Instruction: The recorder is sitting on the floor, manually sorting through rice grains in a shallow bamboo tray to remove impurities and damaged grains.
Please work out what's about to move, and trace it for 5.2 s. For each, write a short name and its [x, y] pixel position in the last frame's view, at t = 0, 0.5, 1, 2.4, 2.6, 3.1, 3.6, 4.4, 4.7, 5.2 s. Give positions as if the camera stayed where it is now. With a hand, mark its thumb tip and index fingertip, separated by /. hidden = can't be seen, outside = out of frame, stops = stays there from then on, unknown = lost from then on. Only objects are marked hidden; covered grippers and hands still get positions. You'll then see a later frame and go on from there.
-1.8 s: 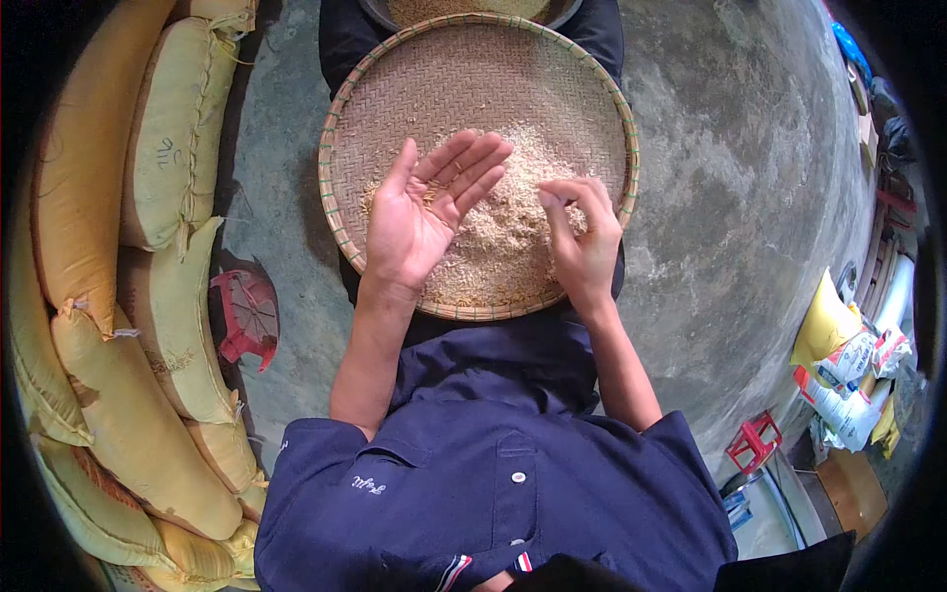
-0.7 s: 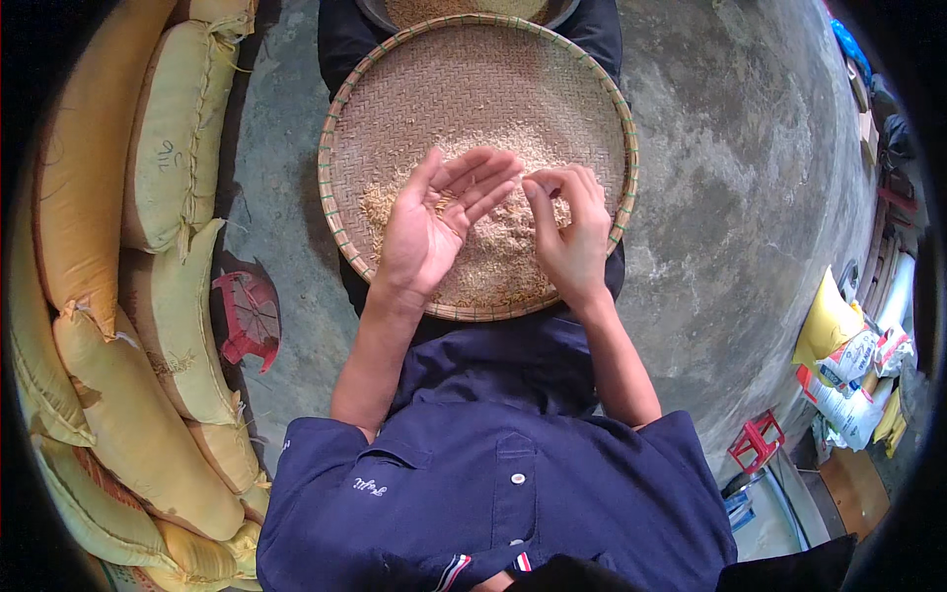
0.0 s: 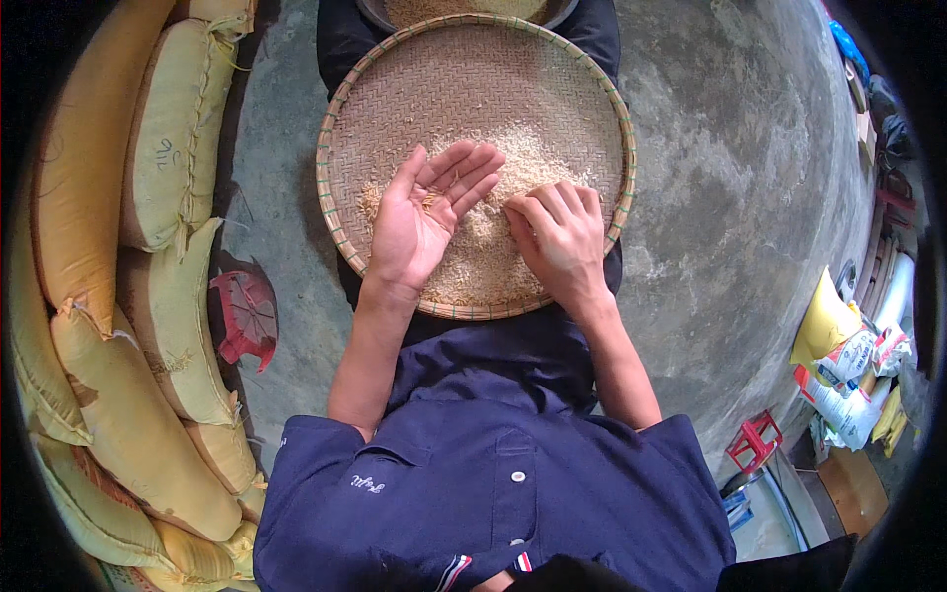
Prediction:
small bunch of unhusked rice grains: [429, 200] [456, 206] [447, 201] [473, 211] [474, 212] [474, 212] [479, 214] [492, 219] [458, 204] [460, 206]
left hand: [416, 147]/[471, 145] [452, 158]/[507, 165] [441, 152]/[495, 155] [470, 157]/[528, 173] [471, 159]/[527, 175] [476, 163]/[529, 179] [480, 163]/[535, 179] [494, 167]/[547, 186] [452, 150]/[509, 158] [451, 149]/[508, 157]
right hand: [510, 214]/[515, 207] [529, 190]/[533, 179] [545, 232]/[552, 218] [561, 230]/[567, 222] [561, 230]/[568, 225] [568, 228]/[576, 221] [569, 224]/[579, 218] [561, 216]/[570, 211] [556, 226]/[563, 214] [549, 226]/[550, 216]

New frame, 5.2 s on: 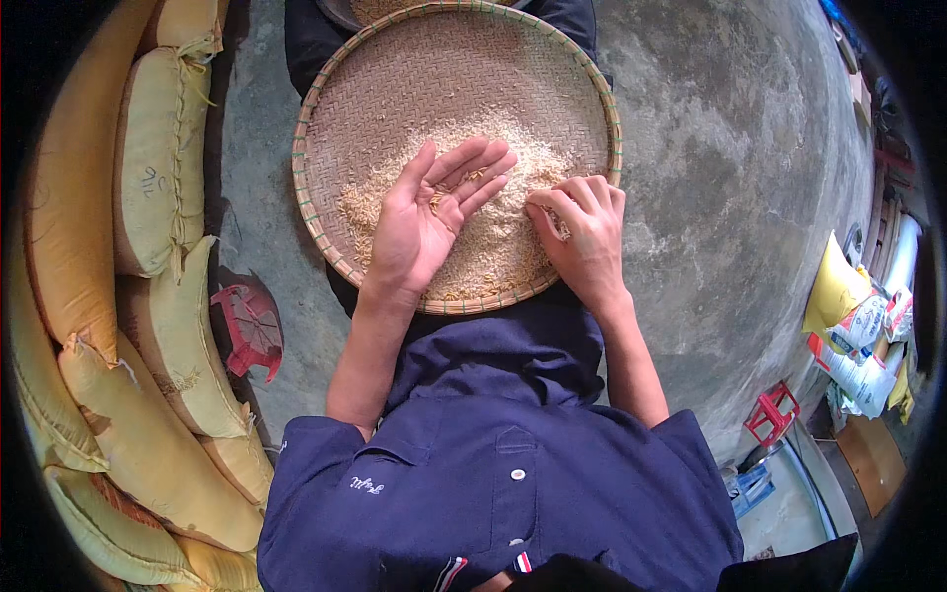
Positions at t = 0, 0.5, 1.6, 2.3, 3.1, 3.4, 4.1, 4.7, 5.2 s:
small bunch of unhusked rice grains: [440, 198] [472, 208] [492, 208] hidden hidden hidden hidden hidden hidden
small bunch of unhusked rice grains: hidden hidden hidden hidden hidden hidden [527, 215] [476, 183] [476, 185]
left hand: [423, 142]/[484, 143] [467, 151]/[525, 167] [482, 154]/[542, 162] outside [464, 147]/[510, 137] [480, 165]/[536, 156] [474, 153]/[566, 165] [401, 136]/[503, 126] [400, 136]/[501, 126]
right hand: [536, 210]/[536, 199] [544, 199]/[546, 188] [562, 190]/[572, 189] [593, 225]/[596, 213] [546, 243]/[558, 234] [555, 237]/[563, 230] [565, 235]/[575, 230] [567, 229]/[570, 216] [550, 229]/[558, 219]

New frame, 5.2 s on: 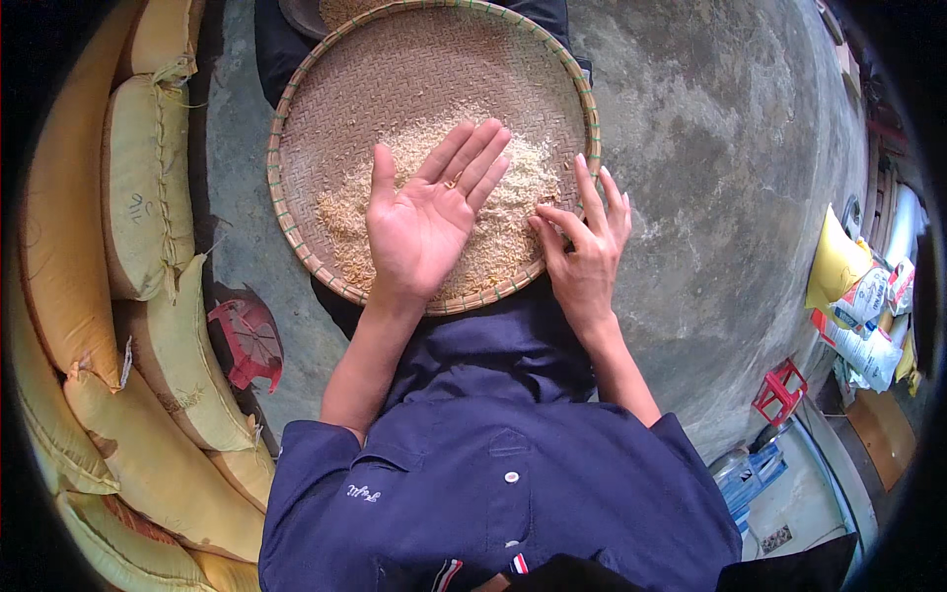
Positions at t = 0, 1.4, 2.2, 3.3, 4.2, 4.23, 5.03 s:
small bunch of unhusked rice grains: [451, 184] hidden [449, 195] [438, 196] [477, 207] [470, 203] [445, 186]

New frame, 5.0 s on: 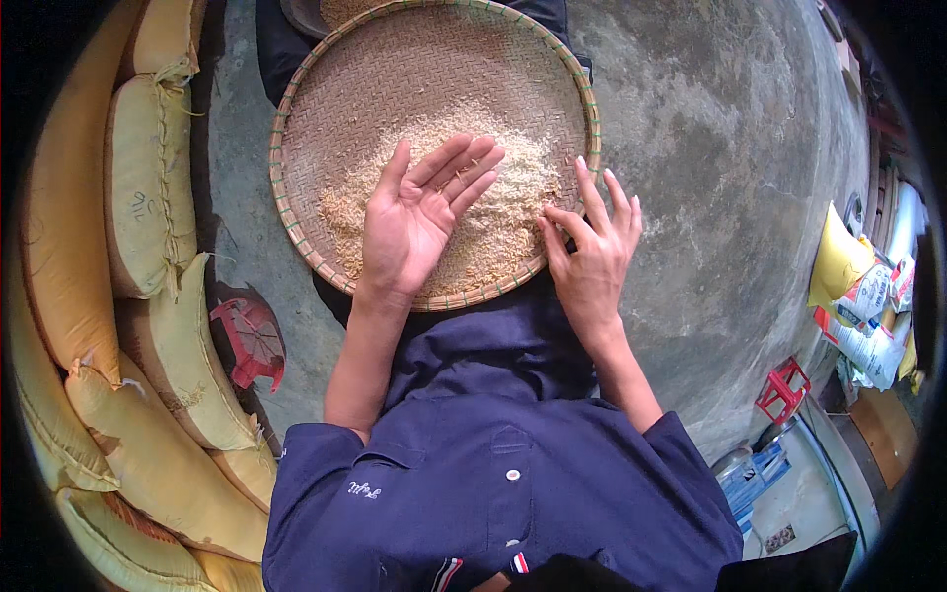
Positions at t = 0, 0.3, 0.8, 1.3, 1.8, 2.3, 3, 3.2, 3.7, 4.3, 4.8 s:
small bunch of unhusked rice grains: [447, 182] [450, 181] [471, 196] [507, 211] [448, 180] [435, 168] hidden hidden hidden hidden hidden
left hand: [396, 142]/[470, 135] [399, 142]/[470, 134] [435, 150]/[506, 155] [465, 158]/[536, 174] [397, 138]/[475, 138] [381, 124]/[453, 119] [398, 13]/[425, 10] [460, 120]/[506, 129] [441, 145]/[518, 151] [485, 175]/[511, 148] [496, 179]/[503, 140]
right hand: [542, 222]/[549, 216] [543, 221]/[551, 216] [550, 213]/[558, 210] [569, 210]/[567, 209] [563, 204]/[565, 194] [530, 216]/[537, 204] [542, 203]/[547, 195] [548, 200]/[554, 188] [586, 192]/[588, 181] [575, 190]/[580, 183] [577, 190]/[581, 181]

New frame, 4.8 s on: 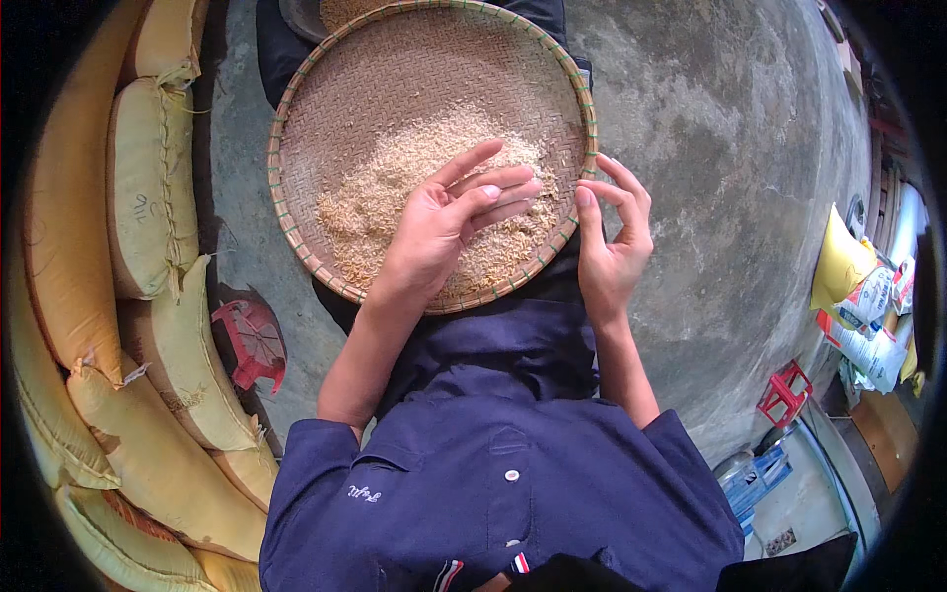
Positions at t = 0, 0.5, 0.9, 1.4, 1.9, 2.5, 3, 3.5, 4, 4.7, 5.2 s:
left hand: [494, 183]/[501, 144] [500, 194]/[482, 134] [503, 200]/[496, 143] [497, 210]/[488, 148] [437, 126]/[453, 90] [446, 38]/[427, 11] [494, 222]/[493, 208] [492, 219]/[491, 205] [493, 211]/[486, 203] outside [487, 172]/[509, 149]
right hand: [575, 195]/[579, 185] [529, 209]/[533, 196] [521, 210]/[527, 196] [524, 221]/[531, 206] [552, 172]/[562, 163] [504, 223]/[512, 213] [544, 171]/[552, 164] outside [569, 149]/[578, 148] [545, 214]/[552, 211] [554, 211]/[563, 206]

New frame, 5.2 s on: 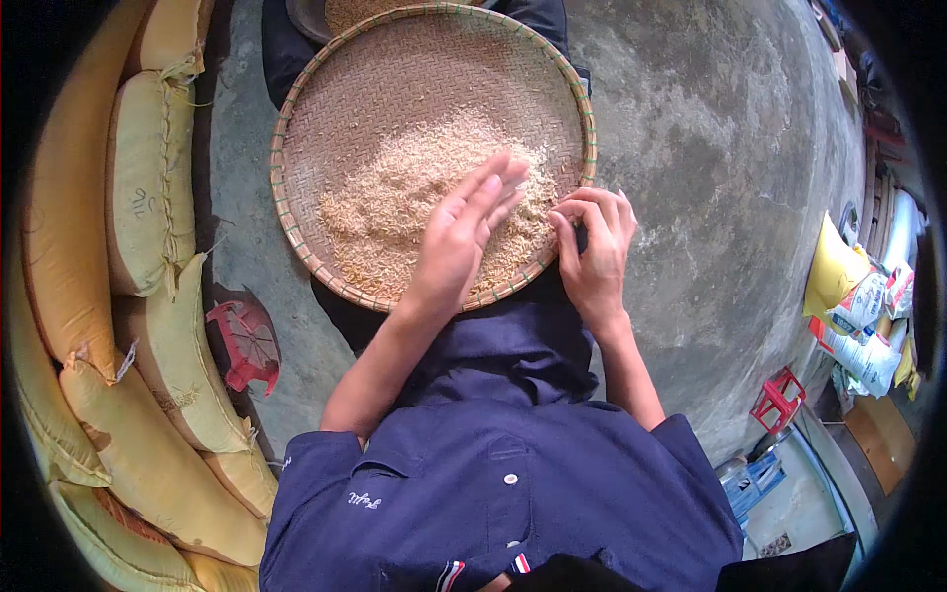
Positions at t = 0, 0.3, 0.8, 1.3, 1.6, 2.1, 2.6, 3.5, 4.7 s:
left hand: [489, 176]/[510, 155] [498, 190]/[526, 178] [528, 203]/[547, 201] [510, 188]/[554, 197] [493, 174]/[548, 185] [457, 159]/[532, 170] [424, 150]/[484, 133] [421, 149]/[494, 140] [472, 183]/[516, 187]
right hand: [553, 217]/[562, 211] [562, 215]/[570, 208] [551, 220]/[562, 212] [549, 222]/[556, 220] [602, 203]/[607, 203] [591, 191]/[595, 190] [574, 198]/[581, 192] [553, 205]/[559, 201] [553, 190]/[561, 175]

